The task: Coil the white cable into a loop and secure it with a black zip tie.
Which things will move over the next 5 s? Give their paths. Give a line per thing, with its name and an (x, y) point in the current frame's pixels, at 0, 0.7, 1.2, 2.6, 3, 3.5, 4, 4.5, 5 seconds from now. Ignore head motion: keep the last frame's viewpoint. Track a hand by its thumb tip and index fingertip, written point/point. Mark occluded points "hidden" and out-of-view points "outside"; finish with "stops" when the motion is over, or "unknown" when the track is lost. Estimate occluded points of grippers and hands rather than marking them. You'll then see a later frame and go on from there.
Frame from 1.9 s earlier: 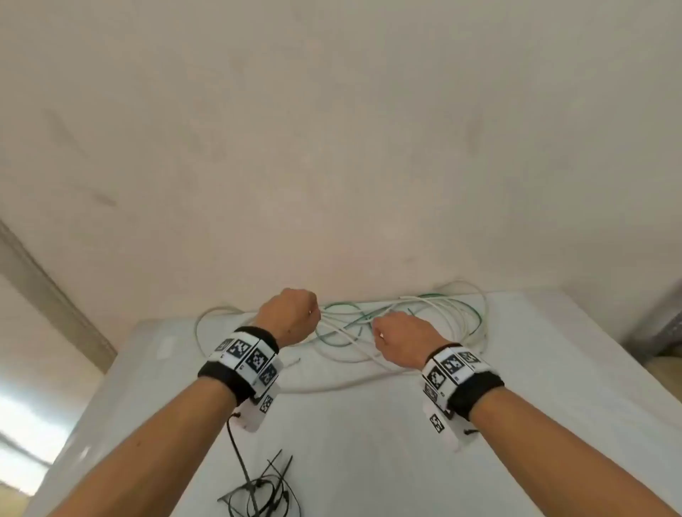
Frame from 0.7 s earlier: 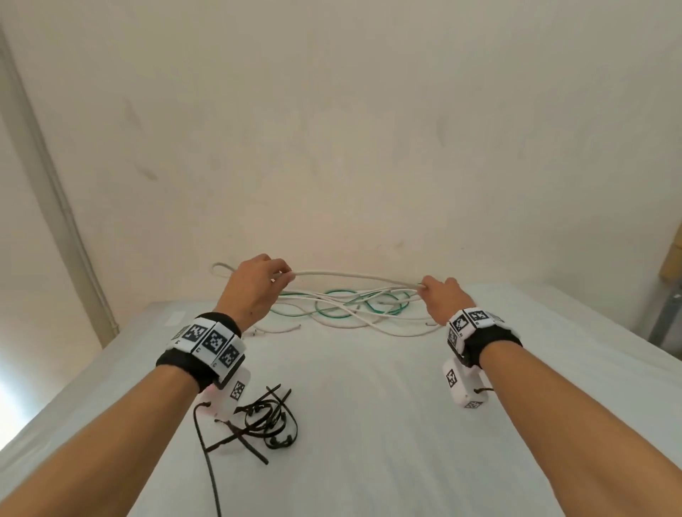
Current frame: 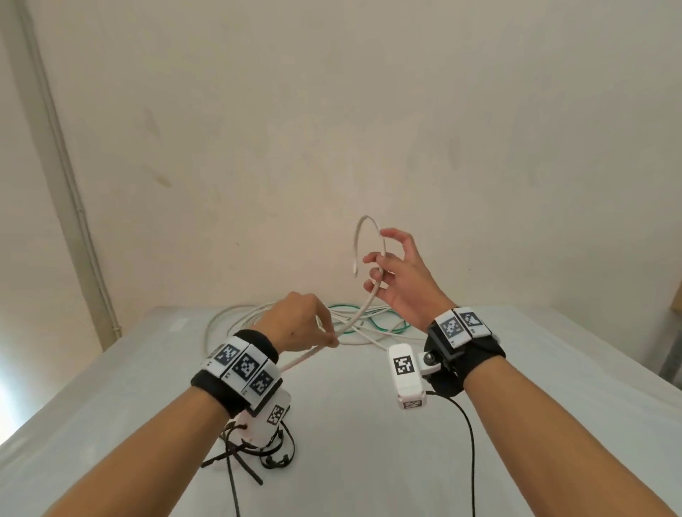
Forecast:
white cable: (360, 309) (341, 328) (333, 339) (373, 302) (373, 299) (375, 294) (348, 266) (353, 229) (349, 233)
left hand: (340, 340)/(330, 338) (287, 327)/(283, 324) (309, 310)/(313, 297) (352, 270)/(369, 265) (336, 258)/(348, 288) (337, 263)/(341, 286) (323, 226)/(305, 250) (325, 213)/(317, 220) (335, 226)/(316, 247)
right hand: (377, 261)/(376, 235) (398, 261)/(380, 263) (348, 315)/(335, 334) (360, 281)/(362, 269) (349, 275)/(372, 271) (363, 256)/(388, 263) (390, 262)/(402, 283) (390, 251)/(383, 278) (359, 241)/(340, 272)

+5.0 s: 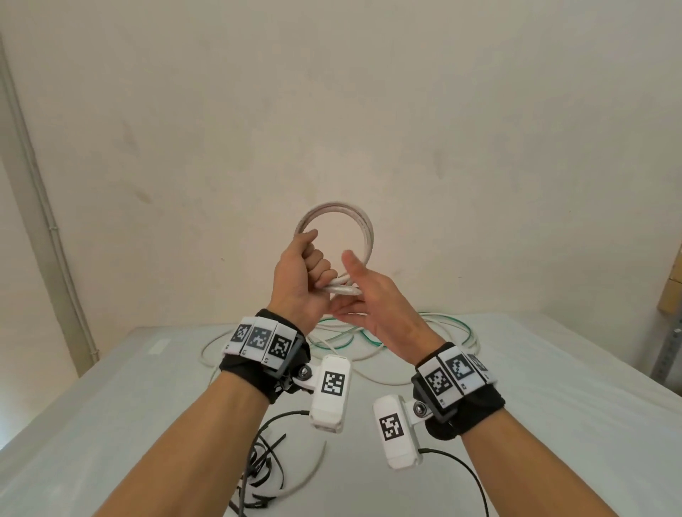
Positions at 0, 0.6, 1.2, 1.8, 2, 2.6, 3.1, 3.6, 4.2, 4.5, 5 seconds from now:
white cable: (335, 245) (362, 236) (407, 214) (378, 269) (368, 292) (355, 332) (349, 355) (367, 368) (379, 372) (401, 372) (373, 345)
left hand: (320, 239)/(300, 261) (348, 243)/(351, 266) (368, 296)/(387, 337) (333, 282)/(340, 277) (330, 294)/(344, 292) (312, 285)/(318, 295) (308, 294)/(311, 298) (317, 305)/(318, 311) (286, 273)/(294, 273) (266, 275)/(273, 273) (348, 335)/(345, 337)
right hand: (345, 254)/(327, 287) (388, 220)/(381, 260) (434, 206)/(419, 246) (404, 270)/(397, 296) (396, 291)/(389, 314) (390, 318)/(393, 344) (382, 333)/(391, 356) (386, 333)/(405, 355) (384, 345)/(411, 353) (405, 344)/(423, 349) (373, 311)/(396, 324)

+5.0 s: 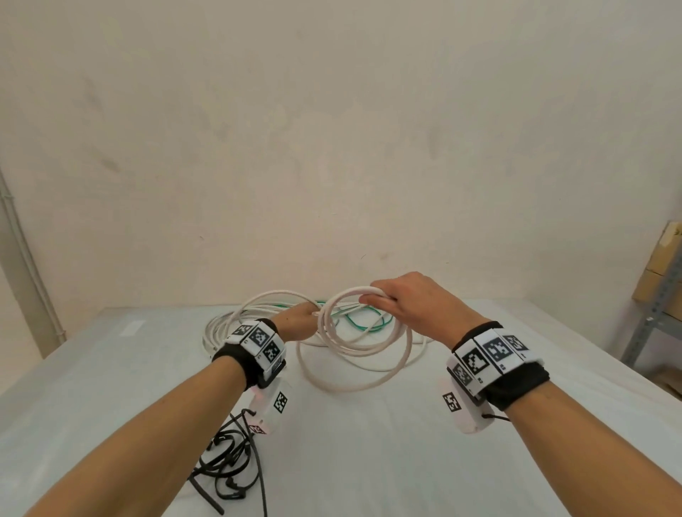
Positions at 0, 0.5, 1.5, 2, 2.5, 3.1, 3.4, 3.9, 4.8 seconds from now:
white cable: (359, 330) (376, 323) (375, 280) (332, 317) (332, 320) (326, 299) (330, 297) (342, 316) (341, 332)
left hand: (333, 320)/(330, 322) (322, 325)/(318, 342) (316, 271)/(328, 271) (316, 264)/(330, 270) (329, 276)/(322, 295) (309, 258)/(297, 280) (312, 259)/(302, 281) (342, 294)/(336, 305) (335, 300)/(326, 313)
right hand: (361, 296)/(384, 310) (388, 277)/(417, 297) (404, 275)/(398, 299) (353, 303)/(365, 324) (345, 308)/(362, 323) (340, 280)/(363, 299) (357, 267)/(348, 296) (354, 289)/(363, 298) (340, 300)/(356, 313)

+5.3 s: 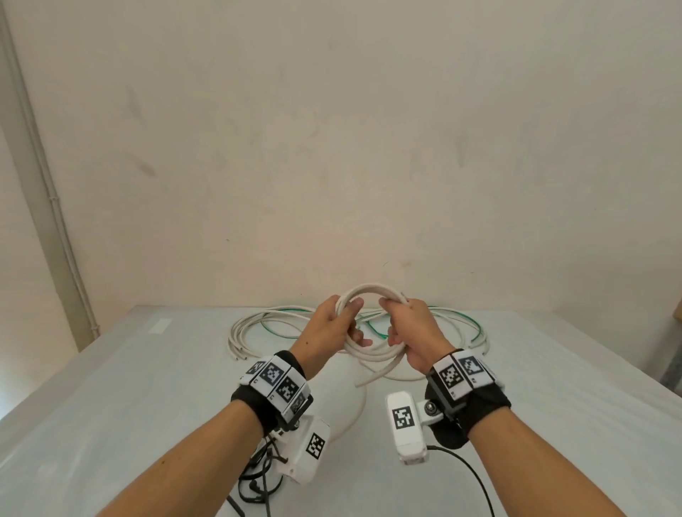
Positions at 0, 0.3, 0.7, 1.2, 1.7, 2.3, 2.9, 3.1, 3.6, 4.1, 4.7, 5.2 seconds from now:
white cable: (372, 323) (400, 292) (390, 289) (368, 321) (354, 351) (353, 341) (345, 352) (345, 350) (344, 357) (333, 371) (328, 382) (325, 384)
black zip tie: hidden hidden hidden hidden hidden hidden hidden hidden hidden (243, 434) (232, 407) (297, 350)
left hand: (363, 300)/(357, 312) (395, 332)/(395, 318) (369, 248)/(368, 292) (348, 228)/(355, 293) (361, 243)/(345, 304) (372, 250)/(352, 303) (343, 296)/(333, 321) (339, 305)/(330, 320) (345, 301)/(335, 324) (267, 397)/(256, 398) (231, 400)/(227, 400) (295, 344)/(288, 343)
right hand: (383, 301)/(382, 308) (407, 298)/(402, 302) (382, 305)/(379, 307) (377, 299)/(401, 261) (354, 313)/(360, 313) (378, 310)/(381, 305) (363, 322)/(372, 324) (351, 329)/(358, 332) (350, 294)/(365, 330) (331, 314)/(352, 340) (326, 325)/(346, 351) (324, 323)/(345, 354)

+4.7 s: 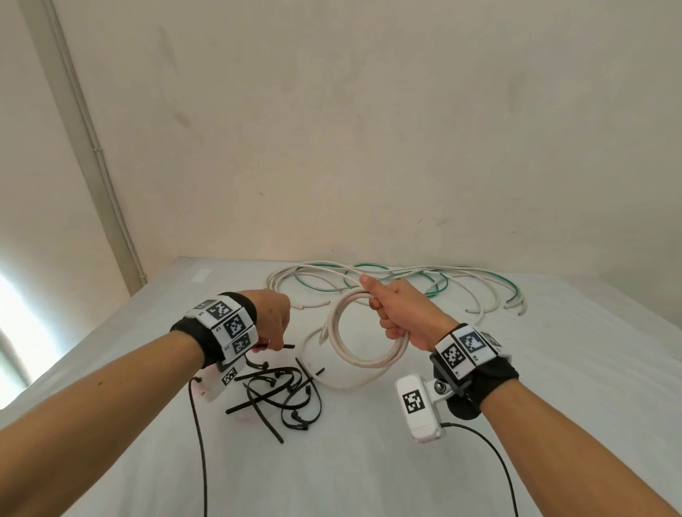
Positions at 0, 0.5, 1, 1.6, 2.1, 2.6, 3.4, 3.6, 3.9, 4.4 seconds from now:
white cable: (365, 328) (362, 329) (370, 336) (379, 342) (385, 331) (390, 333) (394, 335) (392, 332) (391, 336) (396, 338)
black zip tie: (273, 348) (335, 297) (355, 295) (365, 294) (377, 293) (381, 296) (389, 302) stops
left hand: (272, 342)/(267, 341) (332, 292)/(325, 291) (356, 293)/(361, 295) (356, 298)/(360, 293) (368, 281)/(379, 273) (375, 285)/(384, 279) (386, 285)/(385, 284) (387, 281)/(384, 283) (391, 277)/(388, 280) (390, 286)/(390, 288)
right hand: (363, 274)/(383, 299) (363, 272)/(383, 303) (369, 281)/(367, 301) (372, 292)/(361, 303) (382, 281)/(371, 292) (386, 282)/(373, 290) (387, 282)/(383, 292) (390, 281)/(385, 290) (392, 288)/(388, 292) (394, 289)/(390, 298)

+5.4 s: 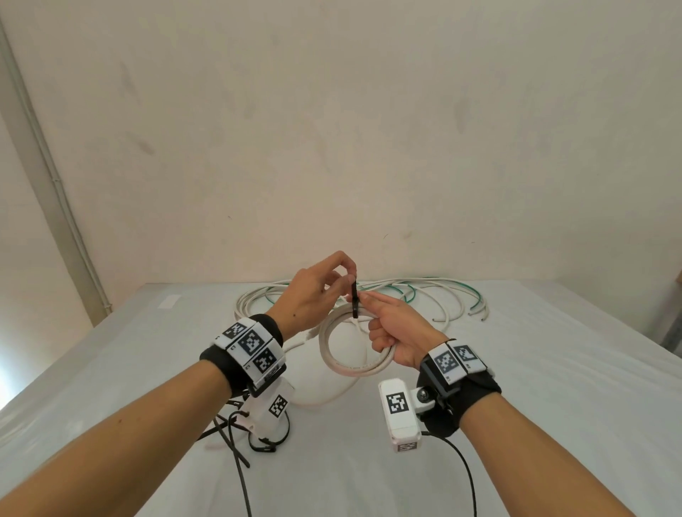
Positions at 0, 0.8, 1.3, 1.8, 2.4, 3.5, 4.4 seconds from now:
white cable: (357, 340) (357, 346) (359, 337) (363, 342) (359, 333) (364, 339) (404, 366)
black zip tie: (355, 300) (354, 309) (356, 294) (357, 300) (358, 293) (363, 298) (403, 324)
left hand: (353, 275)/(353, 278) (349, 298)/(346, 298) (356, 289)/(348, 291) (356, 295)/(352, 298) (359, 297)/(367, 294) (364, 300)/(373, 294) (406, 321)/(408, 321)
right hand: (361, 294)/(350, 298) (361, 300)/(350, 304) (358, 299)/(352, 291) (359, 298)/(352, 296) (358, 295)/(355, 281) (363, 304)/(365, 287) (409, 332)/(408, 344)

